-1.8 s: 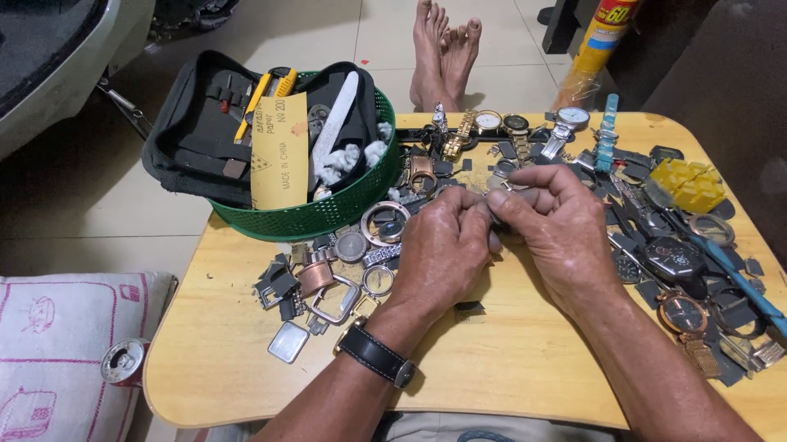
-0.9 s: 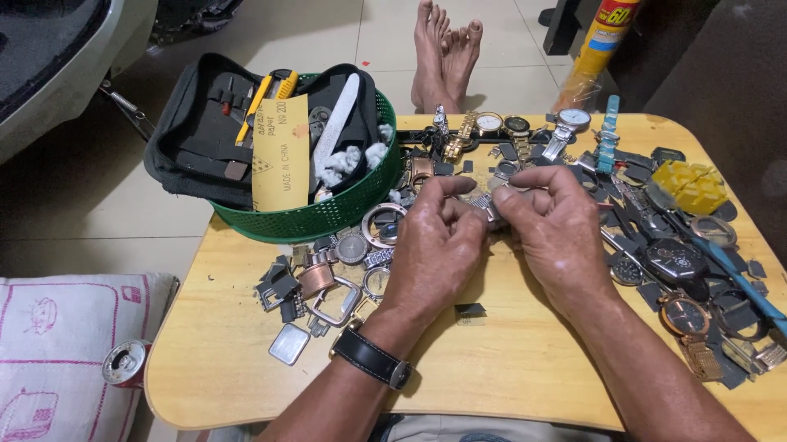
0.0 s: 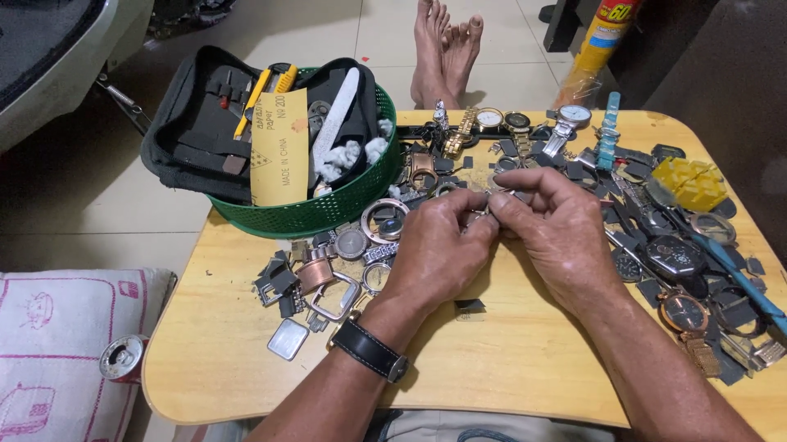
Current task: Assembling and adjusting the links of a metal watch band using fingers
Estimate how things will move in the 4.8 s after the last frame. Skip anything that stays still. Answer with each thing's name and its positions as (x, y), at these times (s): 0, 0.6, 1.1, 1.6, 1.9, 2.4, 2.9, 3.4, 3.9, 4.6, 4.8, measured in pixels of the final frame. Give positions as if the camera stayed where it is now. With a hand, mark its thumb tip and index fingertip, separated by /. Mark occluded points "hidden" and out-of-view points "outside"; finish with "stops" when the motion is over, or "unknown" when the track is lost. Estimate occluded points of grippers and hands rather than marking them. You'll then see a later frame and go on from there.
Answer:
silver metal link watch band: (487, 205) (490, 204) (495, 204) (492, 204) (488, 203) (486, 213) (484, 218) (486, 219) (486, 219) (487, 216) (492, 224)
left hand: (482, 224)/(492, 206) (486, 227)/(495, 225) (486, 223)/(497, 217) (482, 221)/(496, 210) (477, 218)/(493, 211) (466, 202)/(458, 170) (466, 199)/(462, 179) (462, 198)/(463, 178) (464, 197)/(470, 183) (470, 197)/(478, 185) (472, 199)/(485, 187)
right hand: (494, 200)/(504, 179) (502, 191)/(512, 180) (508, 187)/(512, 171) (501, 195)/(503, 176) (487, 202)/(496, 182) (487, 201)/(496, 186) (479, 214)/(482, 190) (483, 218)/(486, 193) (488, 218)/(490, 190) (490, 227)/(490, 187) (485, 213)/(490, 188)

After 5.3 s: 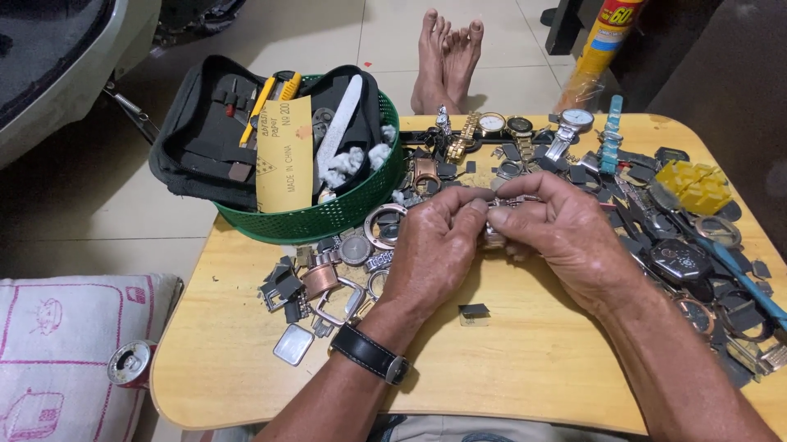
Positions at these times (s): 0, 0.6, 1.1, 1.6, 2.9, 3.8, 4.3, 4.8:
silver metal link watch band: (494, 223) (501, 228) (486, 214) (488, 209) (497, 209) (490, 212) (502, 202) (511, 206)
left hand: (472, 206)/(494, 199) (478, 209)/(490, 195) (462, 200)/(470, 186) (483, 221)/(492, 198) (496, 233)/(507, 228) (482, 216)/(505, 192) (481, 218)/(496, 192) (487, 221)/(494, 190)
right hand: (493, 218)/(499, 192) (492, 221)/(498, 195) (487, 235)/(491, 190) (502, 198)/(520, 177) (502, 193)/(521, 178) (491, 187)/(508, 179) (503, 189)/(530, 169) (536, 171)/(545, 171)

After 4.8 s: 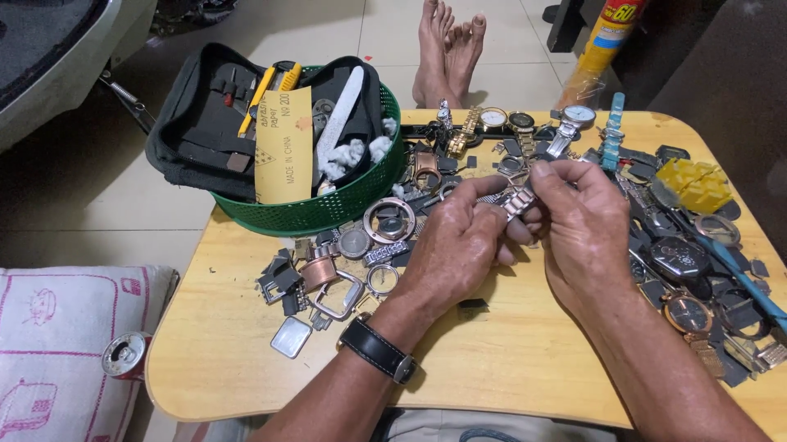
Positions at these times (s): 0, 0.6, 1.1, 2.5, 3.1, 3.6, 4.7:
left hand: (490, 216)/(497, 185) (481, 219)/(464, 164) (495, 219)/(507, 197) (486, 205)/(501, 212) (492, 203)/(503, 212) (500, 216)/(507, 218) (496, 204)/(508, 206)
right hand: (540, 166)/(549, 167) (497, 188)/(524, 165) (501, 186)/(536, 162) (525, 174)/(537, 162) (538, 164)/(549, 165) (508, 172)/(534, 162) (508, 178)/(517, 162)

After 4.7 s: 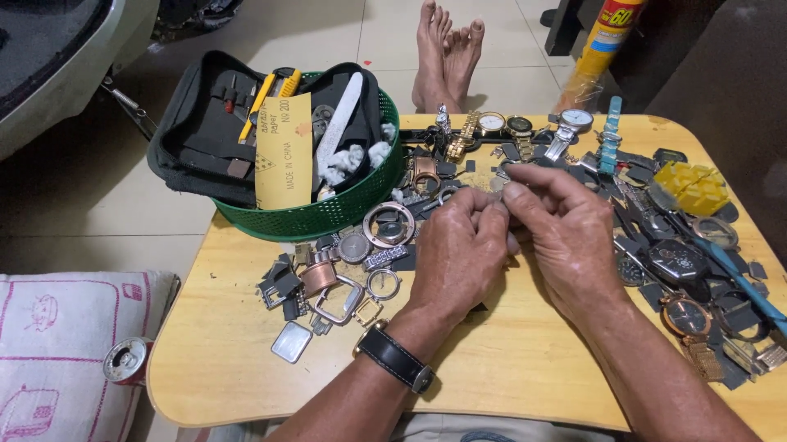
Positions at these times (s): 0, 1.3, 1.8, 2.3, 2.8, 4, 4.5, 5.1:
silver metal link watch band: (505, 203) (500, 181) (502, 190) (506, 200) (501, 187) (501, 203) (489, 211) (501, 212)
left hand: (493, 212)/(506, 213) (482, 201)/(496, 207) (485, 205)/(500, 220) (487, 206)/(504, 218) (493, 223)/(495, 220) (501, 228)/(502, 217) (490, 221)/(498, 211) (503, 231)/(506, 219)
right hand: (506, 185)/(515, 169) (500, 184)/(511, 152) (498, 188)/(519, 160) (520, 175)/(527, 162) (491, 186)/(519, 161) (505, 176)/(527, 165) (486, 192)/(490, 176) (501, 176)/(519, 166)

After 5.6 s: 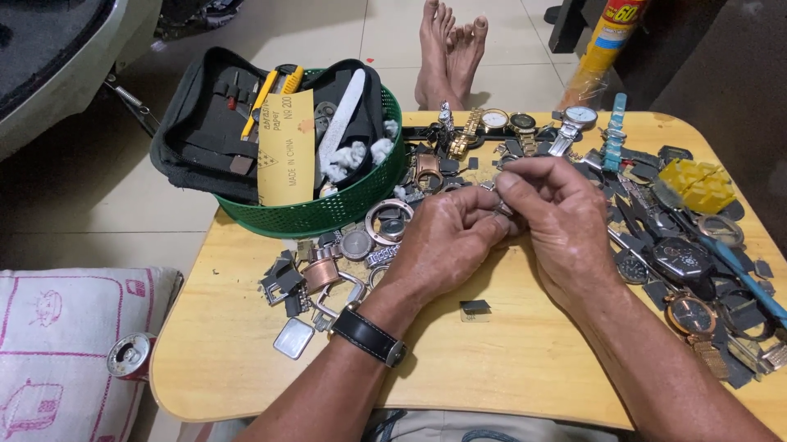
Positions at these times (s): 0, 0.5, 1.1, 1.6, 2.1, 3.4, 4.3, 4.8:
left hand: (500, 229)/(508, 213) (507, 219)/(514, 218) (487, 197)/(492, 183) (495, 210)/(505, 188) (487, 207)/(501, 184) (487, 210)/(504, 185) (485, 214)/(502, 183) (487, 215)/(503, 193)
right hand: (505, 177)/(515, 169) (516, 173)/(527, 160) (525, 171)/(531, 161) (515, 175)/(531, 172) (486, 187)/(495, 177) (502, 180)/(515, 169) (498, 182)/(523, 158) (517, 172)/(533, 163)

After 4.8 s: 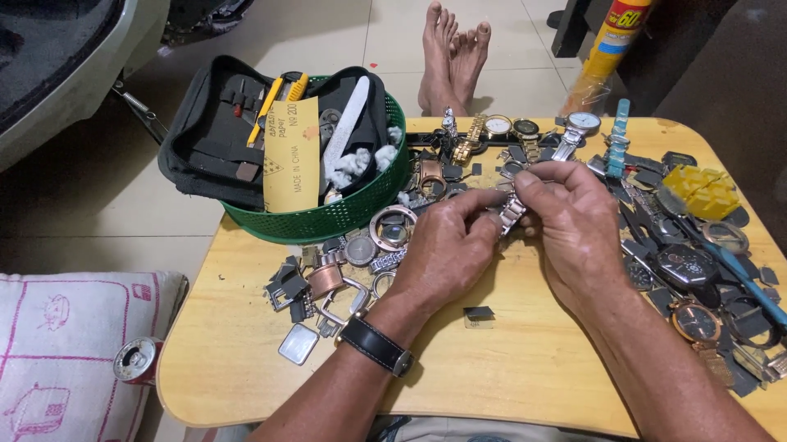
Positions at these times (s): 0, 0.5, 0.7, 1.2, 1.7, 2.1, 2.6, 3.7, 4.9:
silver metal link watch band: (510, 212) (504, 200) (507, 205) (504, 204) (498, 209) (491, 212) (487, 215) (504, 233) (508, 208)
left hand: (486, 221)/(502, 199) (500, 225)/(511, 230) (503, 227)/(512, 231) (491, 215)/(500, 219) (477, 202)/(486, 207) (471, 195)/(468, 184) (473, 190)/(462, 179) (487, 195)/(490, 194) (507, 225)/(502, 190)
right hand: (516, 178)/(532, 169) (494, 189)/(522, 170) (512, 171)/(530, 164) (508, 181)/(519, 174) (500, 191)/(507, 187) (493, 198)/(500, 185) (484, 223)/(491, 190) (490, 217)/(493, 199) (515, 182)/(525, 174)

